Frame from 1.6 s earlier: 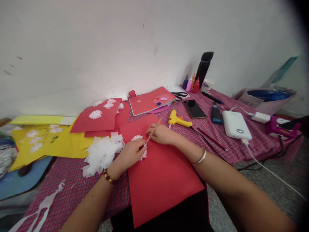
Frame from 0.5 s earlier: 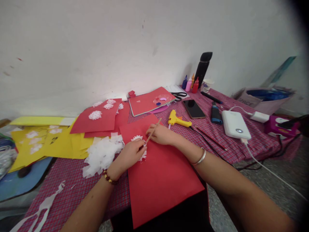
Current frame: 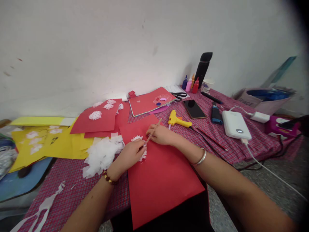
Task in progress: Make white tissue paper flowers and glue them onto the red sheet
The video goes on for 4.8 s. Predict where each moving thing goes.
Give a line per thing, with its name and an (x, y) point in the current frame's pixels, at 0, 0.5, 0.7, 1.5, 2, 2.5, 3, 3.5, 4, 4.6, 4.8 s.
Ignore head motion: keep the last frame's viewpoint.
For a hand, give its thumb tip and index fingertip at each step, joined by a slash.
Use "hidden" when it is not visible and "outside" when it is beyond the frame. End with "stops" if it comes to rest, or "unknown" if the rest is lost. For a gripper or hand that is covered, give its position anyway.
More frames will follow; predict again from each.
thin wooden stick tool: (153, 131) (133, 118) (152, 127) (158, 117) (163, 112) (160, 115) (157, 120) (156, 122) (163, 114) (159, 121) (159, 123)
left hand: (146, 147)/(143, 152) (136, 134)/(138, 138) (143, 140)/(141, 148) (144, 141)/(144, 144) (155, 139)/(157, 126) (154, 129)/(154, 131) (153, 129)/(153, 131) (153, 130)/(154, 130) (146, 126)/(147, 124) (140, 143)/(139, 148) (140, 144)/(139, 148)
right hand: (150, 137)/(148, 137) (148, 130)/(145, 130) (143, 136)/(141, 136) (150, 122)/(151, 127) (158, 116)/(160, 121) (157, 120)/(158, 125) (155, 125)/(156, 130) (154, 126)/(155, 129) (157, 120)/(159, 124) (157, 127)/(157, 131) (156, 126)/(156, 131)

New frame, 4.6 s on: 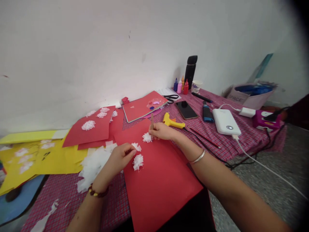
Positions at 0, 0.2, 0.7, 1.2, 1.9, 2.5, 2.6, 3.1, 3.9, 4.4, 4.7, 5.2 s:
thin wooden stick tool: (152, 125) (152, 127) (155, 120) (152, 126) (157, 116) (156, 116) (156, 116) (159, 115) (154, 119) (155, 118) (155, 118) (154, 121)
left hand: (135, 150)/(135, 155) (135, 151)/(135, 155) (135, 151)/(135, 154) (135, 150)/(135, 155) (138, 142)/(137, 145) (144, 132)/(146, 132) (146, 133)/(148, 131) (144, 132)/(143, 133) (143, 135)/(143, 134) (141, 136)/(139, 130) (141, 134)/(138, 133) (140, 133)/(138, 132)
right hand: (151, 132)/(152, 136) (150, 131)/(151, 135) (152, 128)/(152, 132) (151, 131)/(152, 134) (154, 123)/(155, 126) (154, 123)/(155, 127) (154, 123)/(155, 127) (152, 119)/(153, 123) (145, 127)/(147, 131) (144, 125)/(144, 128) (144, 126)/(144, 128) (143, 128)/(143, 128)

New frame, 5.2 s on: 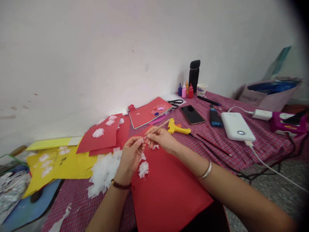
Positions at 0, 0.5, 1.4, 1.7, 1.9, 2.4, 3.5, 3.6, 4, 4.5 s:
thin wooden stick tool: (157, 128) (160, 124) (158, 127) (157, 131) (156, 132) (151, 140) (162, 132) stops
small white tissue piece: (144, 139) (149, 134) (155, 143) (155, 145) (154, 146) hidden hidden hidden hidden hidden
left hand: (144, 140)/(142, 140) (147, 132)/(148, 130) (153, 143)/(155, 143) stops
right hand: (146, 135)/(147, 135) (155, 125)/(154, 128) (156, 135)/(157, 138) (156, 136)/(157, 140) (155, 137)/(156, 141) (152, 143)/(152, 144) (157, 135)/(157, 139) (157, 135)/(157, 139) (154, 135)/(155, 139) (153, 137)/(154, 142)

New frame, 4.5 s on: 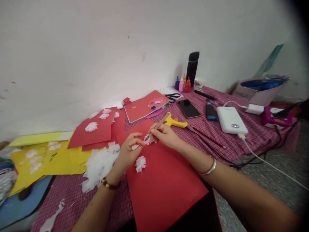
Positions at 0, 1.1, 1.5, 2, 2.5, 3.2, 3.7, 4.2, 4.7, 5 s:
thin wooden stick tool: (158, 125) (165, 122) (170, 116) (163, 122) (156, 129) (156, 130) (156, 126) (155, 130) (151, 135) (152, 135)
small white tissue piece: (146, 139) (156, 126) (160, 121) (152, 135) (150, 138) (149, 139) hidden hidden hidden hidden
left hand: (142, 145)/(144, 147) (154, 127)/(156, 126) (150, 141)/(154, 136) (151, 138)/(149, 141) (150, 138)/(152, 132) (143, 149)/(146, 143) (138, 161)/(141, 164) (107, 152)/(109, 151) (111, 160)/(115, 157) (118, 153)/(121, 156)
right hand: (150, 130)/(151, 135) (158, 121)/(157, 124) (165, 115)/(165, 118) (156, 126)/(156, 128) (153, 134)/(153, 137) (152, 134)/(153, 138) (151, 131)/(153, 135) (148, 134)/(149, 139) (145, 139)/(148, 144) (146, 139)/(147, 143)

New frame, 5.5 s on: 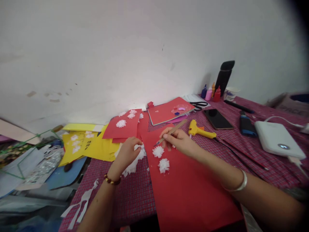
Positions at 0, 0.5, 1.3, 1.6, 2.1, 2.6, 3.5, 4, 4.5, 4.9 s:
thin wooden stick tool: (172, 131) (172, 134) (169, 139) (168, 141) (169, 140) (168, 142) (169, 139) (174, 133) (180, 144) (177, 152)
white tissue square: hidden hidden hidden hidden (138, 143) (146, 146) (157, 152) (166, 145) (168, 161) (167, 164)
left hand: (140, 147)/(142, 148) (144, 151)/(146, 153) (136, 147)/(137, 146) (142, 156)/(145, 154) (141, 145)/(140, 147) (148, 148)/(146, 149) (157, 154)/(159, 152) (162, 159)/(161, 155) (164, 164)/(163, 168) (164, 164)/(164, 167)
right hand: (163, 135)/(163, 140) (164, 137)/(165, 140) (162, 143)/(160, 146) (161, 145)/(160, 148) (161, 144)/(159, 146) (161, 144)/(156, 144) (163, 139)/(161, 142) (168, 133)/(167, 138) (172, 148)/(172, 152) (170, 159)/(171, 163)

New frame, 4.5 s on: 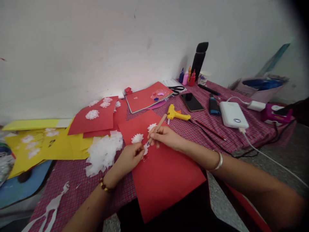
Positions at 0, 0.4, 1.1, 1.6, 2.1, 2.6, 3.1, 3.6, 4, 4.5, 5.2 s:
thin wooden stick tool: (157, 129) (155, 137) (158, 129) (158, 128) (159, 126) (148, 126) (149, 127) (150, 126) (150, 123) (154, 119) (156, 140)
white tissue square: hidden hidden hidden hidden (111, 134) (125, 134) (127, 137) (131, 137) (138, 137) (147, 134) (147, 152)
left hand: (143, 151)/(143, 155) (143, 150)/(143, 154) (143, 151)/(143, 155) (106, 132)/(106, 136) (111, 131)/(109, 135) (130, 137)/(126, 127) (129, 139)/(126, 129) (130, 136)/(129, 138) (138, 141)/(137, 143) (144, 148)/(143, 137) (145, 150)/(145, 153)
right hand: (149, 134)/(150, 138) (149, 145)/(150, 149) (151, 137)/(152, 141) (150, 133)/(153, 138) (152, 130)/(152, 135) (135, 131)/(132, 132) (138, 132)/(134, 133) (137, 132)/(136, 133) (140, 128)/(138, 130) (147, 122)/(148, 129) (149, 148)/(150, 152)

